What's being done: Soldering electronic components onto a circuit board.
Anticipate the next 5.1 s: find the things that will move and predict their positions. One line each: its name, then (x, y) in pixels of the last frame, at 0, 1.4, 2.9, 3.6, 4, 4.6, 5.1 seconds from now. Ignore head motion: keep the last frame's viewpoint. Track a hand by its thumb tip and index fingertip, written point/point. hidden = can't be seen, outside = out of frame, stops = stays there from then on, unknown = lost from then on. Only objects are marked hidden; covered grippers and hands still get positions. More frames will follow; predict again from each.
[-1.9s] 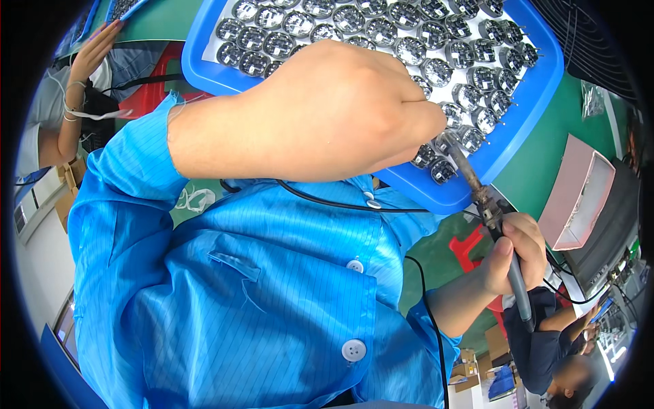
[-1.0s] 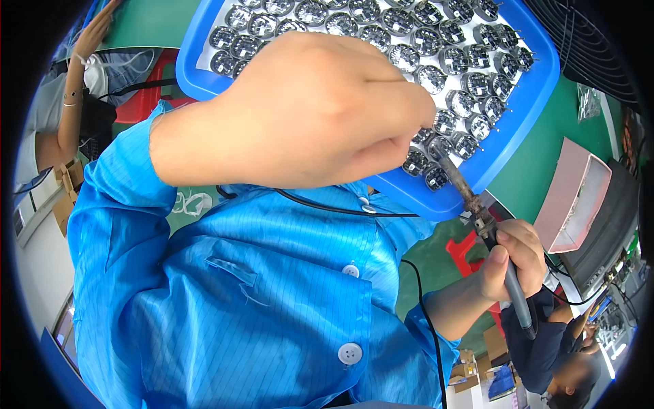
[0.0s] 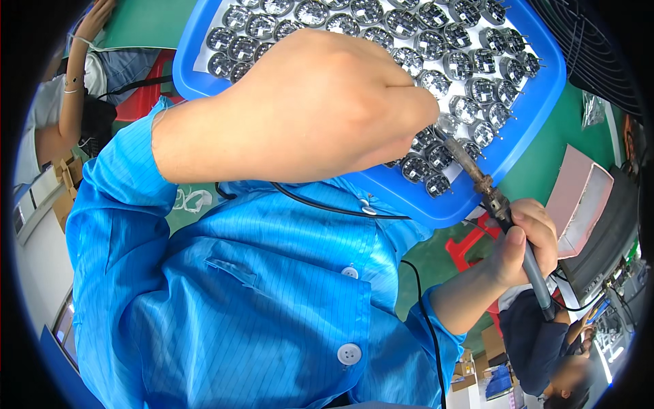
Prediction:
soldering iron: (497, 204) (489, 226) (498, 205) (489, 227) (503, 242) (534, 285) (537, 257)
solder wire with black sleeve: (286, 192) (291, 199) (282, 186) (287, 198) (284, 190) (311, 53) (311, 53)
left hand: (394, 117)/(417, 109) (399, 128)/(419, 130) (403, 104)/(430, 105) (392, 130)/(415, 130) (386, 100)/(411, 92) (438, 145)/(453, 138) (442, 166)/(451, 159)
right hand: (511, 225)/(519, 213) (504, 249)/(508, 236) (524, 233)/(521, 214) (512, 254)/(511, 238) (523, 273)/(522, 251) (539, 295)/(538, 284) (539, 286)/(536, 264)

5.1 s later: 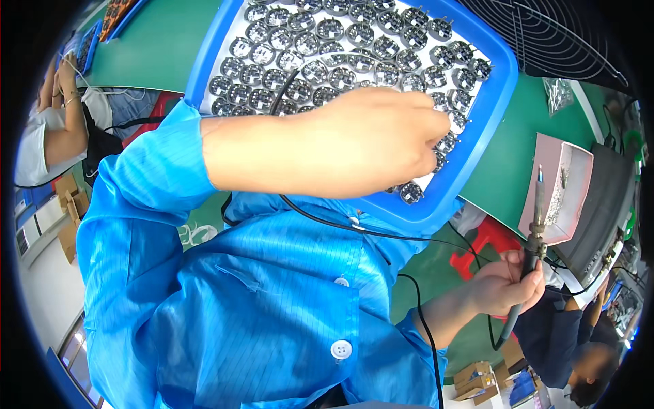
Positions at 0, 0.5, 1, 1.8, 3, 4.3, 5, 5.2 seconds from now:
soldering iron: (533, 251) (539, 242) (523, 259) (470, 256) (517, 282) (523, 288) (541, 271) (539, 275)
round gray plug component: hidden (420, 74) (420, 63) (438, 104) (434, 113) (433, 133) (441, 128) (417, 140)
left hand: (411, 170)/(417, 162) (415, 71)/(424, 51) (406, 92)/(415, 23) (403, 135)/(409, 61) (410, 148)/(417, 69) (409, 169)/(422, 77) (422, 160)/(473, 117) (411, 150)/(433, 136)
right hand: (539, 280)/(533, 258) (550, 257)/(543, 234) (542, 288)/(529, 265) (476, 322)/(499, 277) (517, 341)/(522, 297) (516, 334)/(530, 298) (538, 303)/(538, 278) (538, 304)/(538, 272)

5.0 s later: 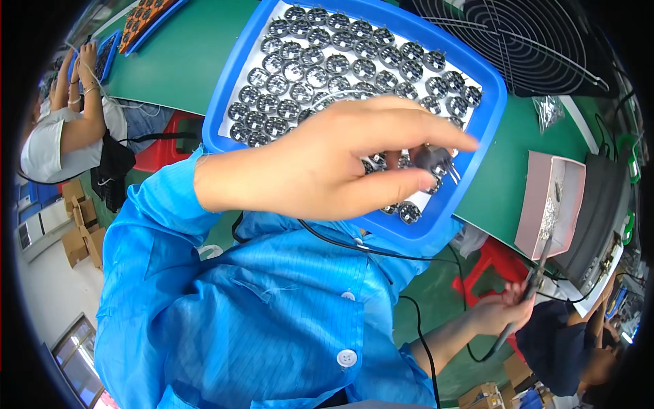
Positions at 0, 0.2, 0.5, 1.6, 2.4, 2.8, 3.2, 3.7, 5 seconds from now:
soldering iron: (534, 281) (532, 284) (512, 245) (520, 235) (457, 229) (454, 220) (458, 218) stops
solder wire with black sleeve: (307, 112) (307, 112) (307, 112) (286, 163) (286, 203) (286, 203) (293, 206) (299, 196) (306, 195)
round gray plug component: (433, 161) (415, 169) (411, 176) (401, 197) stops
left hand: (419, 186)/(459, 150) (410, 177)/(428, 165) (402, 195)/(413, 189) (344, 90)/(351, 76) (356, 138)/(373, 129) (357, 140)/(375, 132) (359, 152)/(385, 139) (367, 133)/(389, 126) (356, 132)/(377, 125)
right hand: (533, 311)/(532, 288) (533, 311)/(531, 282) (522, 283)/(514, 246) (538, 299)/(532, 241) (460, 254)/(478, 243) (453, 245)/(472, 234) (457, 242)/(475, 231) (465, 240)/(479, 229) (466, 241)/(479, 228)

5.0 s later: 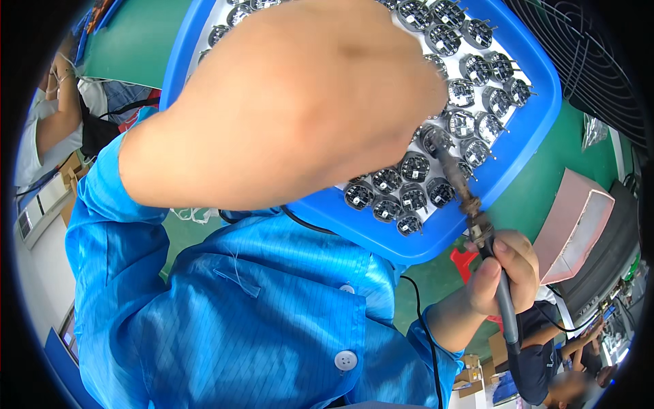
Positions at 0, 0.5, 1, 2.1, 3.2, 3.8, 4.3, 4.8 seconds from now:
soldering iron: (481, 231) (531, 295) (532, 279) (535, 275) (536, 266) (542, 274) (548, 281) (566, 260)
solder wire with black sleeve: (289, 214) (312, 182) (326, 168) stops
left hand: (365, 115)/(399, 112) (439, 110)/(455, 103) (467, 98)/(465, 83) (453, 102)/(452, 78) unknown
right hand: (482, 264)/(499, 246) (527, 340)/(545, 309) (534, 322)/(549, 293) (536, 316)/(545, 292) (534, 298)/(535, 286) (546, 299)/(542, 285) (544, 313)/(534, 297) (551, 287)/(571, 289)

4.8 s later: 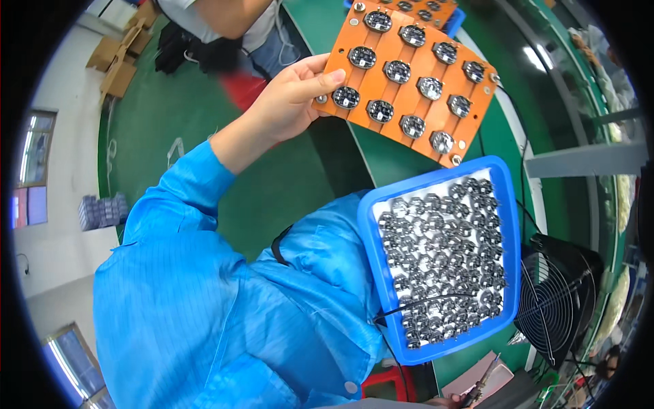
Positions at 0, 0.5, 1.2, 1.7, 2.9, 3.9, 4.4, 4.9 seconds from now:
soldering iron: (474, 393) (466, 400) (476, 388) (481, 387) (455, 402) (452, 400) outside (430, 405)
orange fixture board with components: (407, 84) (383, 114) (397, 100) (411, 115) (401, 69) stops
round gray plug component: hidden hidden hidden hidden (444, 146) (487, 290) (484, 363) (480, 372)
left hand: (343, 71)/(363, 64) (312, 116)/(334, 97) (329, 91)/(348, 77) (342, 91)/(362, 79) (447, 140)/(449, 136) (471, 297)/(511, 277) (471, 360)/(500, 358) (470, 369)/(490, 369)
right hand: (461, 404)/(472, 408) outside (472, 402)/(469, 398) (483, 408)/(479, 396) outside outside/(451, 407) outside outside

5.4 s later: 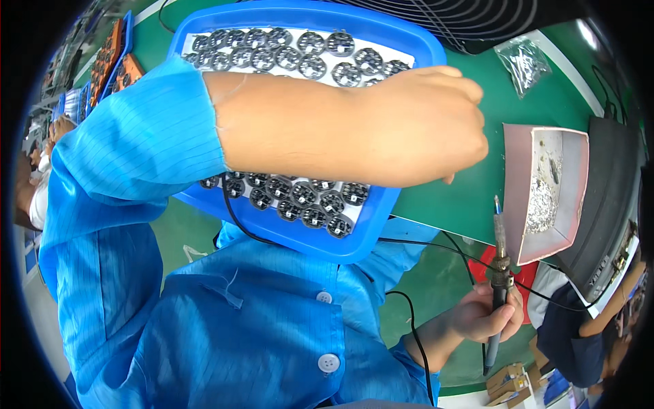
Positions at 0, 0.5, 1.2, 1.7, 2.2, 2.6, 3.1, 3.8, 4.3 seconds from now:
soldering iron: (500, 278) (497, 269) (479, 254) (477, 244) (477, 239) (472, 247) (467, 249) (472, 248) (476, 246)
solder wire with black sleeve: (226, 192) (238, 167) (276, 207) (279, 207) (279, 205) (270, 210) (262, 213) (259, 216) (260, 219)
round gray plug component: (462, 172) (448, 157) (448, 157) (448, 157) hidden hidden hidden hidden hidden
left hand: (448, 167)/(453, 147) (266, 124)/(263, 86) (408, 117)/(427, 105) (407, 131)/(431, 130) (415, 141)/(438, 133) (399, 158)/(429, 141) (391, 165)/(419, 149) (385, 172)/(416, 152) (385, 174)/(417, 153)
right hand: (508, 313)/(509, 292) (509, 305)/(510, 282) (485, 290)/(499, 271) (486, 271)/(497, 253) (484, 263)/(495, 249) (480, 271)/(490, 257) (478, 278)/(487, 263) (482, 275)/(491, 265) (488, 270)/(499, 262)

